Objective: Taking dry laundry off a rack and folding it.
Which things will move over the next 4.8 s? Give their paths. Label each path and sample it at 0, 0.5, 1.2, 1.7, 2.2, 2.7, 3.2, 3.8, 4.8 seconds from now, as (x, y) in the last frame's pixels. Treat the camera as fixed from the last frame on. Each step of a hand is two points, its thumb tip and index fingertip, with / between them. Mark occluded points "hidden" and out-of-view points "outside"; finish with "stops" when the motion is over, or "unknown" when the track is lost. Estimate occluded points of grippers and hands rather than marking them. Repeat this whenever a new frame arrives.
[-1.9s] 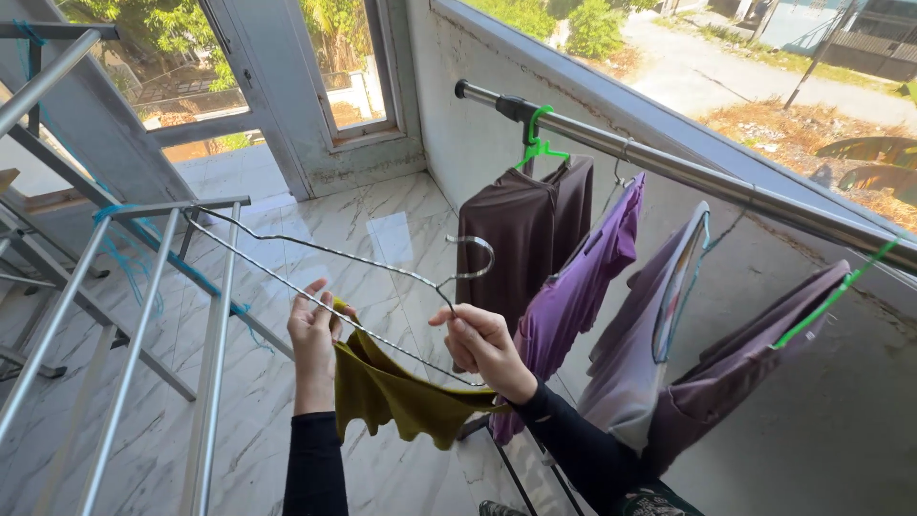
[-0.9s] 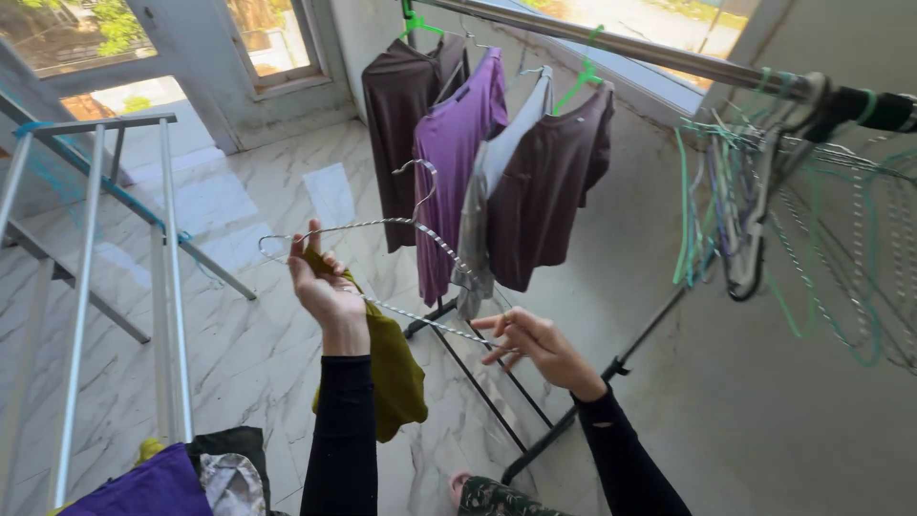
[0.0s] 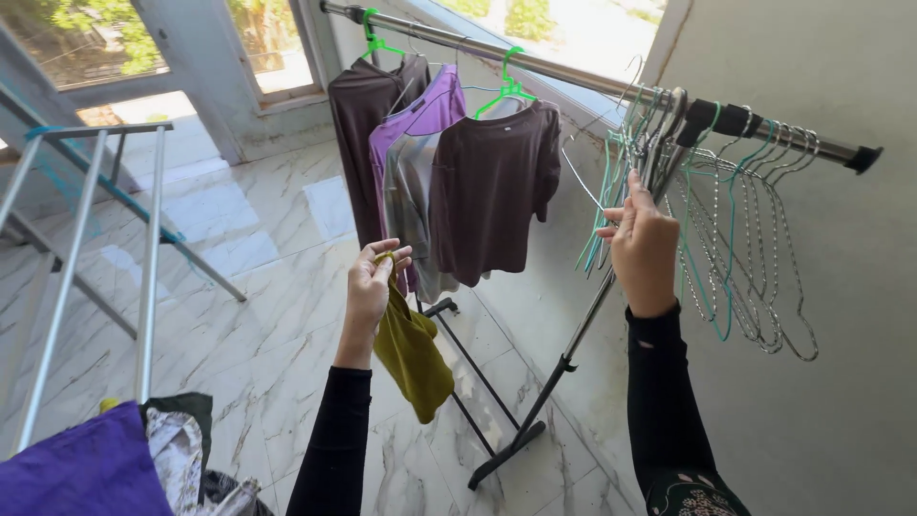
mustard yellow top: (410, 354) (392, 370) (403, 372) (406, 371) (471, 333) (396, 314) (345, 313) (340, 328) outside
left hand: (385, 257)/(396, 242) (365, 253)/(372, 233) (333, 250)/(335, 215) (195, 328)/(186, 349) (377, 373)/(373, 353) (320, 322)/(335, 314) (252, 319)/(259, 319) (207, 354)/(201, 350) outside
right hand: (627, 198)/(628, 171) (569, 223)/(584, 189) (416, 413)/(424, 346) (459, 282)/(449, 279) (442, 247)/(435, 257) (464, 220)/(435, 230) (423, 261)/(418, 260) (434, 212)/(428, 217) outside

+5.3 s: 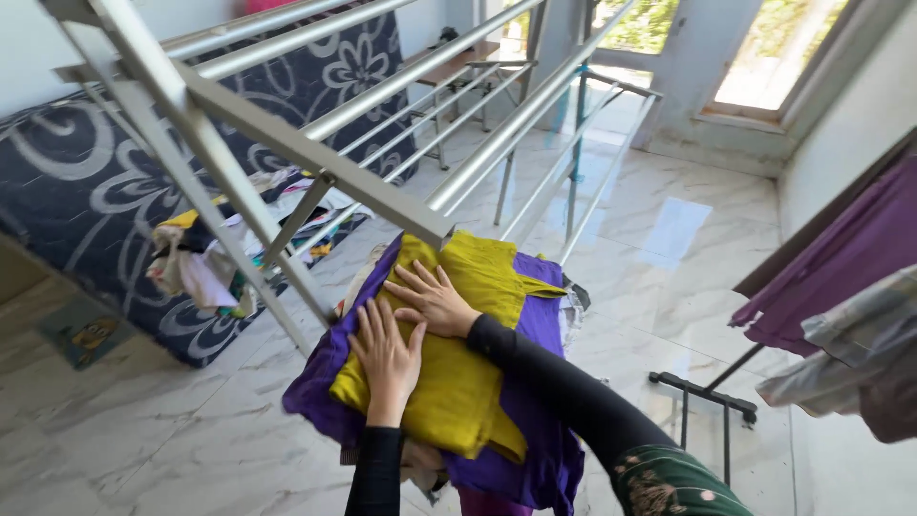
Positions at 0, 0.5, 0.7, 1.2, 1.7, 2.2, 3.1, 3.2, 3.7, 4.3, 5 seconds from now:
mustard yellow top: (447, 351) (462, 324) (500, 274) stops
mauve-brown shirt: (885, 394) (885, 394) (885, 394) (885, 394) outside (854, 418) (777, 372) (780, 372) (793, 405) (768, 391) (787, 380)
left hand: (417, 324)/(379, 298) (414, 342)/(369, 314) (424, 342)/(383, 317) (611, 319)/(592, 270) (725, 345)/(706, 305) (852, 328)/(821, 279) (750, 264)/(751, 264) (752, 272)/(752, 270) (793, 302)/(800, 302) (759, 271)/(758, 272) (718, 266)/(731, 266)
right hand: (396, 310)/(389, 278) (498, 289)/(505, 263) (638, 280)/(644, 265) outside outside outside/(908, 314) (881, 376)/(862, 365) (890, 377)/(866, 364) (909, 384)/(873, 385) (913, 375)/(887, 376) outside

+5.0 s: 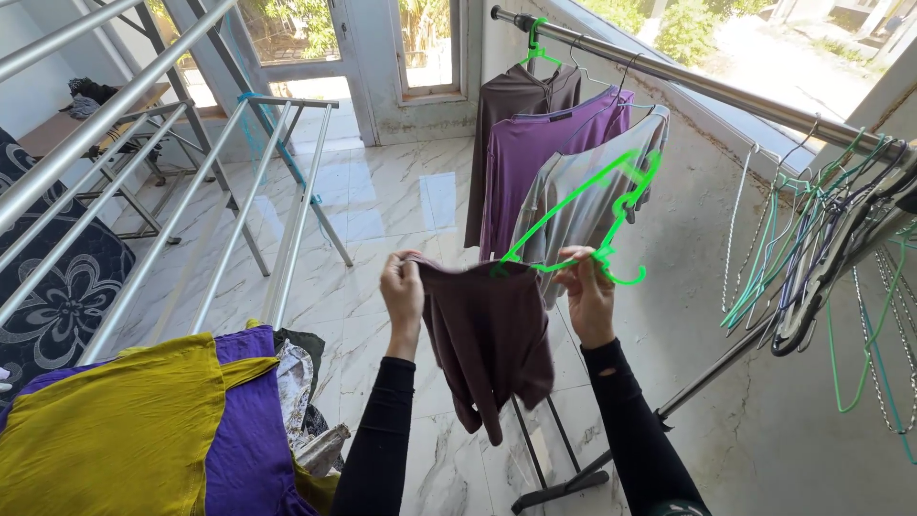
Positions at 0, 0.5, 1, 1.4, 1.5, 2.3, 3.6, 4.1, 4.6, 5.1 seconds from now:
mauve-brown shirt: (484, 337) (516, 351) (497, 383) (464, 355) (466, 351) (450, 330) (166, 451) outside outside outside
green plastic hanger: (590, 218) (581, 217) (623, 211) (715, 155) (716, 160) (735, 179) stops
left hand: (407, 260)/(418, 255) (486, 291)/(503, 276) (469, 300)/(474, 297) (455, 301)/(452, 294) (454, 299)/(450, 291) (426, 254)/(423, 251) outside outside outside outside/(253, 505)
right hand: (588, 259)/(575, 258) (574, 258)/(563, 254) (625, 204)/(625, 192) (739, 122)/(720, 130) (742, 121)/(726, 130) (490, 329)/(483, 284) (179, 208)/(160, 184) (3, 345)/outside outside (280, 344)/(280, 338)

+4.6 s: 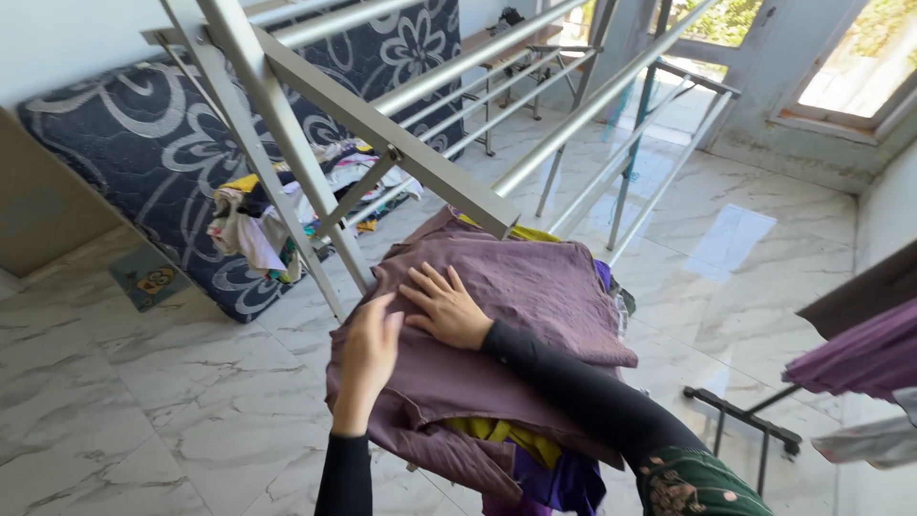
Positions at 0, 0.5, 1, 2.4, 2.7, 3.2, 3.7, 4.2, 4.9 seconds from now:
mauve-brown shirt: (487, 337) (465, 320) (466, 325) (512, 311) stops
pale grey patterned shirt: (874, 437) (874, 437) (874, 437) (874, 437) (874, 437) (874, 437) outside outside outside
left hand: (399, 319)/(387, 298) (529, 404)/(535, 364) (581, 443)/(578, 432) (487, 277)/(478, 250) (472, 285)/(460, 250) (523, 318)/(518, 288) (796, 308)/(792, 286) outside (843, 233)/(846, 226)
right hand: (412, 319)/(405, 287) (572, 264)/(570, 259) (567, 223)/(564, 221) (502, 316)/(509, 283) (575, 347)/(587, 318) outside outside outside outside

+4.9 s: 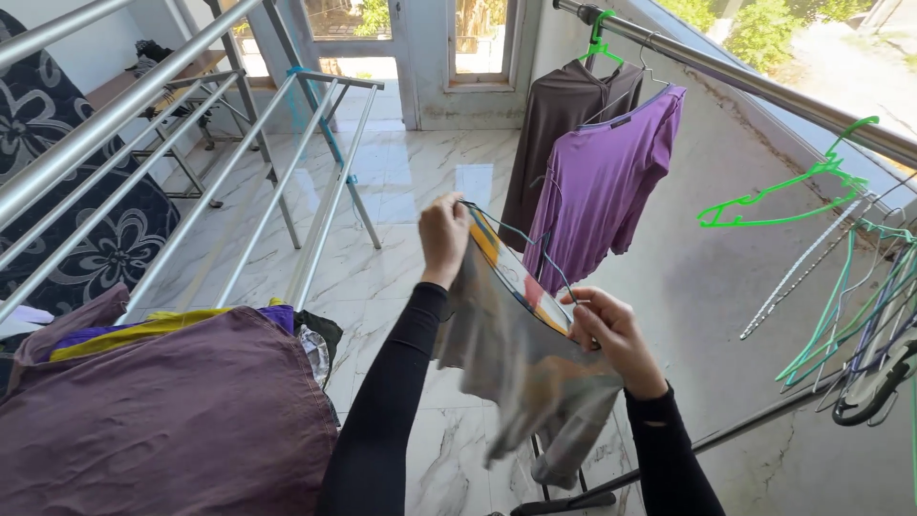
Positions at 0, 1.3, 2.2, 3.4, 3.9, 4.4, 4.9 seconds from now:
pale grey patterned shirt: (523, 358) (466, 345) (431, 300) (377, 340) (406, 334) (372, 323) (314, 332)
light blue wire hanger: (533, 255) (651, 166) (545, 198) stops
left hand: (457, 201)/(459, 194) (439, 262)/(445, 267) (433, 215)/(422, 225) (390, 218)/(382, 217) (302, 204)/(288, 202) (359, 303)/(341, 285) (174, 368)/(186, 359)
right hand: (578, 307)/(562, 302) (636, 169)/(629, 165) (466, 304)/(474, 257) (415, 338)/(403, 289) (468, 304)/(454, 276) (497, 207)/(493, 210) (346, 136)/(330, 123)

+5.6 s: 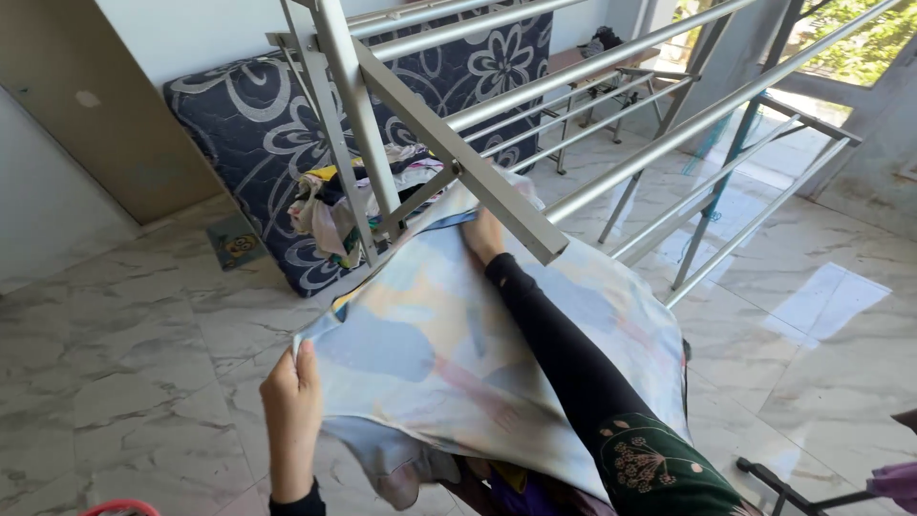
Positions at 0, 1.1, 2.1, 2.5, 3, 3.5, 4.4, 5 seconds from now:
pale grey patterned shirt: (473, 351) (525, 311) stops
lilac long-sleeved shirt: (896, 487) (896, 487) (896, 487) outside outside (843, 498) (849, 493) (818, 481)
left hand: (312, 345)/(312, 359) (523, 331)/(511, 282) (553, 303)/(545, 274) (562, 300)/(551, 273) (639, 323)/(636, 301) (882, 368)/(816, 291) (896, 375)/(901, 349) (855, 330)/(869, 331)
right hand: (460, 209)/(485, 171) (610, 351)/(623, 329) outside outside outside outside outside outside

